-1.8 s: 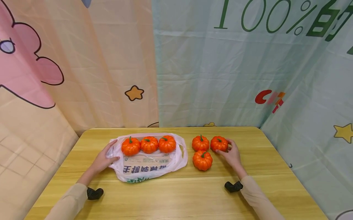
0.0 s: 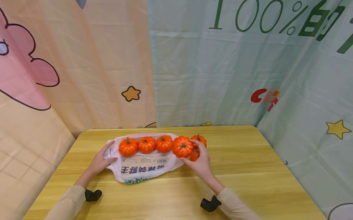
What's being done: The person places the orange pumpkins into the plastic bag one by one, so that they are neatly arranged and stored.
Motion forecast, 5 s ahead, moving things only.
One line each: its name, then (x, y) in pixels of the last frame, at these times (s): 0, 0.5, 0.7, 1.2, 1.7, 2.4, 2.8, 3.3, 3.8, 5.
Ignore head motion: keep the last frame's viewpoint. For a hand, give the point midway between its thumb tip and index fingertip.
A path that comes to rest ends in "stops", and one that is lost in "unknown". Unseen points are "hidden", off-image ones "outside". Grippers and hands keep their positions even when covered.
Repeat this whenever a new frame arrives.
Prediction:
small orange pumpkin: (183, 147) (163, 157) (155, 159) (142, 160) (133, 163) (129, 165) stops
right hand: (184, 150) (163, 159) (156, 160) (142, 161) (133, 163) (128, 165) (127, 166) (131, 164) (146, 159) (185, 149)

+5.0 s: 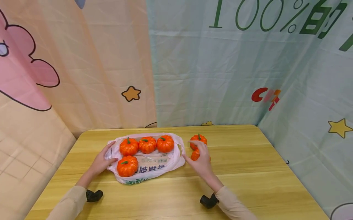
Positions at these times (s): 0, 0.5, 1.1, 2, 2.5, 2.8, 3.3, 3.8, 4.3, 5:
small orange pumpkin: (196, 156) (196, 156) (200, 159) (200, 158) (198, 157) (193, 154) (181, 154) (168, 157) (157, 157) (150, 160)
right hand: (185, 149) (200, 150) (202, 155) (200, 158) (198, 156) (193, 154) (181, 154) (166, 157) (155, 158) (148, 160)

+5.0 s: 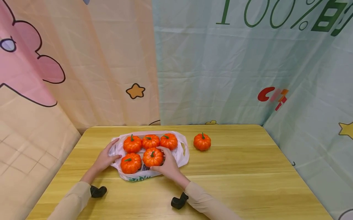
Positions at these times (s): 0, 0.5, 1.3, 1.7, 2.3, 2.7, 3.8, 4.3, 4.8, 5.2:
right hand: (151, 158) (150, 160) (152, 161) (163, 157) (185, 154) (202, 150) (202, 141) (202, 142) (203, 142) (201, 144)

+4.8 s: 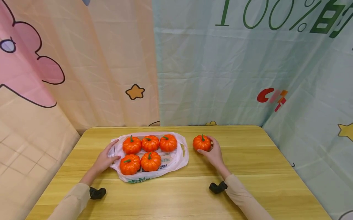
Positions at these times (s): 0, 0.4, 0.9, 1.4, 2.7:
small orange pumpkin: (201, 144) (200, 145) (194, 147) (182, 150) (171, 159)
right hand: (202, 143) (200, 145) (194, 147) (182, 150) (170, 161)

